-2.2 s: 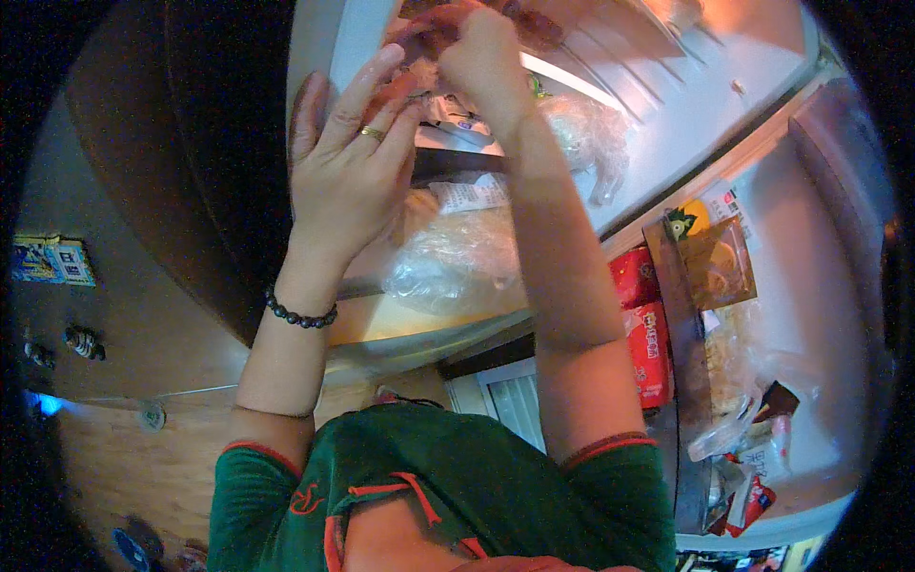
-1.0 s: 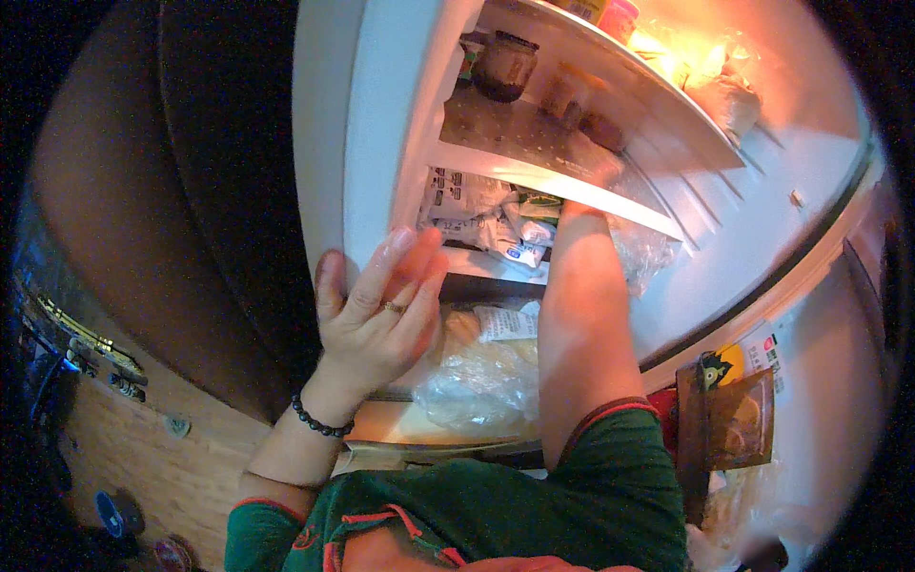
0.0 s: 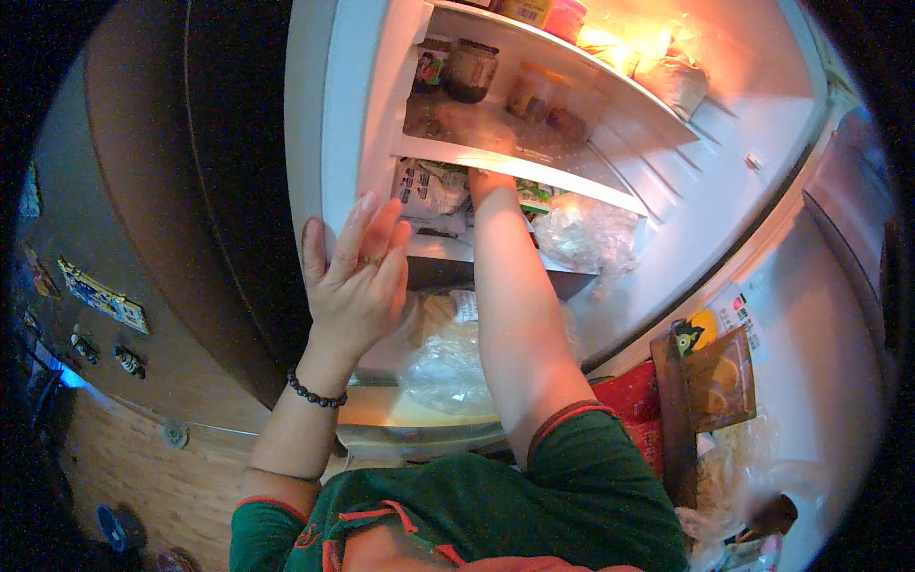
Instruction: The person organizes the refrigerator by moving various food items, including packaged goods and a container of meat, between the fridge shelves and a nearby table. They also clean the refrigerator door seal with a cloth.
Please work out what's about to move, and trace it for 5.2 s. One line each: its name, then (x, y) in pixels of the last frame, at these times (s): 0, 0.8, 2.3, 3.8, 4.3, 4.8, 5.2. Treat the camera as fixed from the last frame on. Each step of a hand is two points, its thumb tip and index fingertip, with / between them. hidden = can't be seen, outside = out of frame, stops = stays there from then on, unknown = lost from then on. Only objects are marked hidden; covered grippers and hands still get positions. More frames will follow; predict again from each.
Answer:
white and lilac cleaning cloth: (488, 133) (535, 166) (528, 131) (420, 103) (398, 166) (380, 229) (369, 276)
left hand: (391, 247)/(404, 234) (470, 180)/(455, 141) (452, 315)/(461, 263) (361, 385)/(383, 365) (355, 384)/(373, 359) (359, 383)/(376, 362) (307, 391)/(318, 380)
right hand: (500, 101)/(474, 97) (561, 153)/(546, 151) (520, 140)/(516, 127) (449, 28)/(418, 16) (414, 42)/(402, 20) outside (347, 287)/(375, 246)

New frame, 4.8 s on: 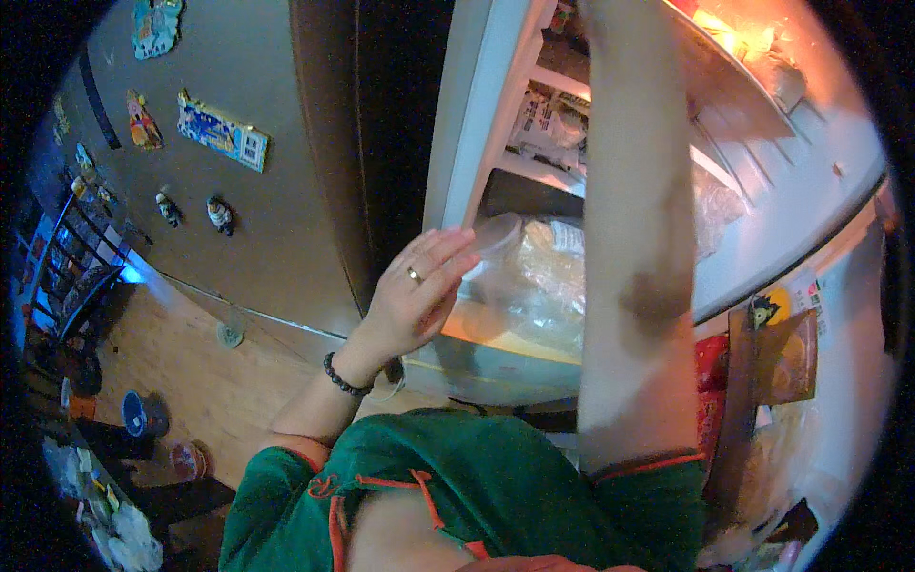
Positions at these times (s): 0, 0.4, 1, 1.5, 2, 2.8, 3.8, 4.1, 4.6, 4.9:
white and lilac cleaning cloth: (500, 139) (479, 181) (472, 120) (437, 332) (454, 286) (165, 501) (92, 505) (112, 505) stops
left hand: (447, 279)/(474, 256) (394, 276)/(411, 263) (370, 306)/(386, 288) (369, 370)/(377, 355) (331, 463)/(339, 454) (146, 510)/(145, 503) (100, 524)/(98, 521) (114, 517)/(117, 514) (115, 517)/(110, 505) (109, 510)/(107, 501)

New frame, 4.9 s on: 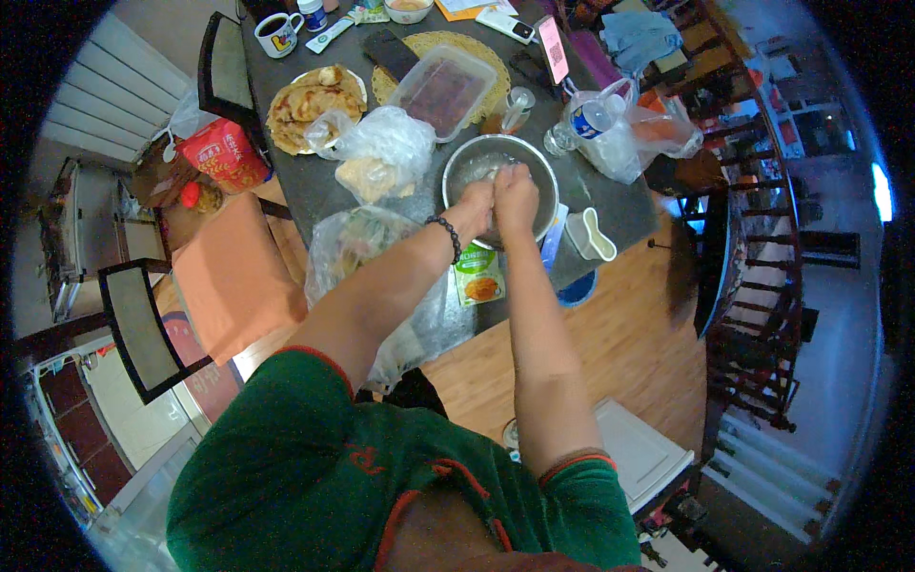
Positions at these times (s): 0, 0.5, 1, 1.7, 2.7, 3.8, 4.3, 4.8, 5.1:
white and lilac cleaning cloth: (499, 174) (510, 181) (514, 195) (510, 191) (512, 189) (479, 272) hidden hidden hidden
left hand: (497, 172)/(512, 185) (490, 202)/(503, 166) (517, 200)/(511, 174) (518, 173)/(524, 175) (509, 175)/(506, 187) (345, 297)/(329, 277) (304, 252)/(307, 260) (316, 285)/(289, 233) (399, 314)/(396, 250)
right hand: (501, 171)/(511, 176) (499, 201)/(502, 195) (533, 189)/(504, 185) (497, 184)/(490, 198) (507, 226)/(516, 221) (468, 285)/(491, 264) (421, 310)/(422, 301) (482, 263)/(478, 251) (397, 275)/(398, 269)

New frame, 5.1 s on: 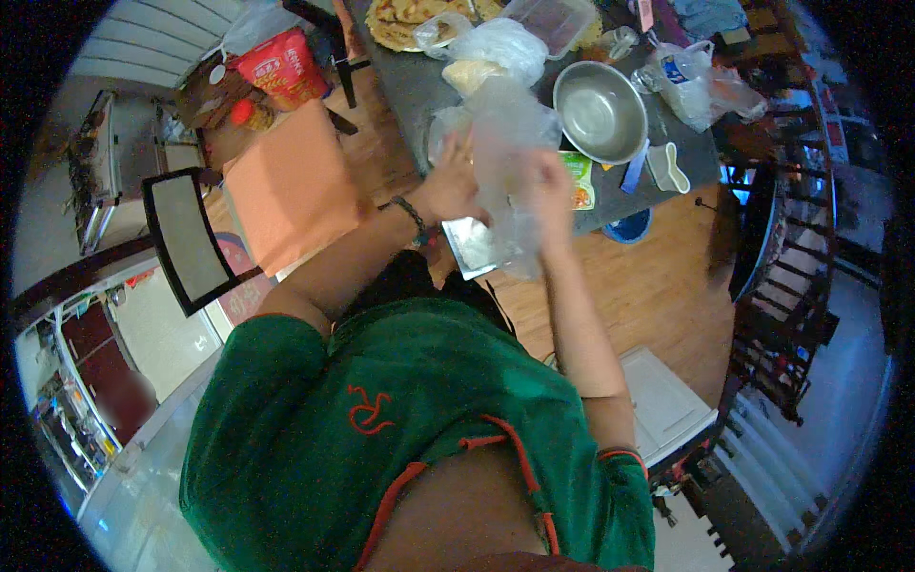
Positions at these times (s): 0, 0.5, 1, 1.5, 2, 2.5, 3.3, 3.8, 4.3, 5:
clear bag of packaged food: (489, 154) (451, 137) (563, 223) (576, 438) (507, 499) (420, 566) outside outside outside outside
left hand: (495, 212)/(500, 150) (468, 163)/(468, 137) (526, 208)/(550, 208) (524, 453)/(575, 441) (513, 495)/(521, 489) (415, 571)/(430, 569) outside outside outside outside
right hand: (521, 162)/(519, 158) (558, 200)/(543, 198) (573, 304)/(575, 278) (567, 450)/(575, 441) (496, 514)/(517, 508) (398, 565)/(420, 556) outside outside outside outside

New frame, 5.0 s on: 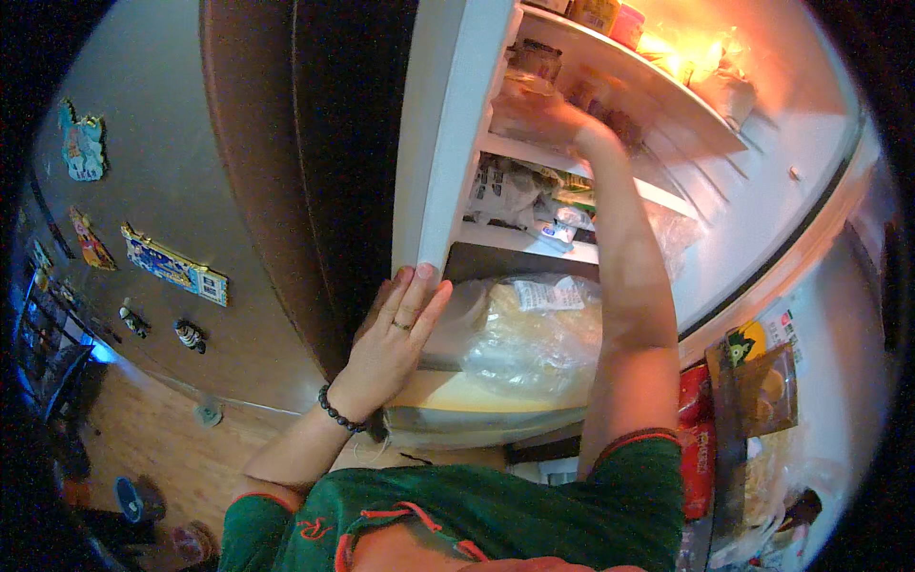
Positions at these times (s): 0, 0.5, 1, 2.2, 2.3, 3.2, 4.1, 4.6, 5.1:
clear bag of packaged food: (532, 112) (501, 115) hidden hidden hidden hidden hidden hidden hidden
left hand: (418, 324)/(448, 288) (412, 323)/(438, 284) (362, 449)/(360, 428) unknown
right hand: (512, 95)/(522, 83) (498, 119)/(493, 94) (314, 401)/(321, 385) unknown

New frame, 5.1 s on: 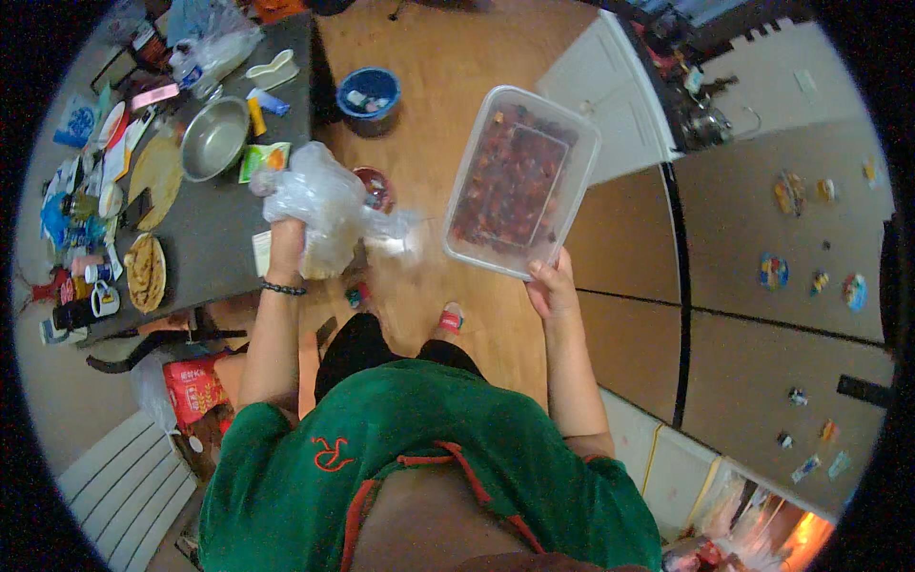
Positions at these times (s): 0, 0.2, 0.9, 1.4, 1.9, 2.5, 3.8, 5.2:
clear plastic container of meat: (522, 182) (619, 222) (695, 427) (726, 525) (695, 541) (768, 537) (782, 525) (782, 525)
thin plastic bag of flatbread: (323, 207) (421, 229) (542, 312) (646, 452) (686, 483) (722, 495) (753, 500) (748, 506)
left hand: (301, 196)/(308, 182) (416, 216)/(419, 202) (552, 308)/(558, 299) (654, 456)/(656, 455) (693, 486)/(695, 485) (725, 500)/(728, 498) (774, 492)/(774, 493) (754, 499)/(769, 492)
right hand: (535, 264)/(535, 222) (605, 293)/(602, 253) (646, 464)/(653, 441) (697, 548)/(704, 535) (658, 570)/(668, 555) (751, 561)/(758, 549) (751, 527)/(760, 501) (741, 524)/(745, 518)

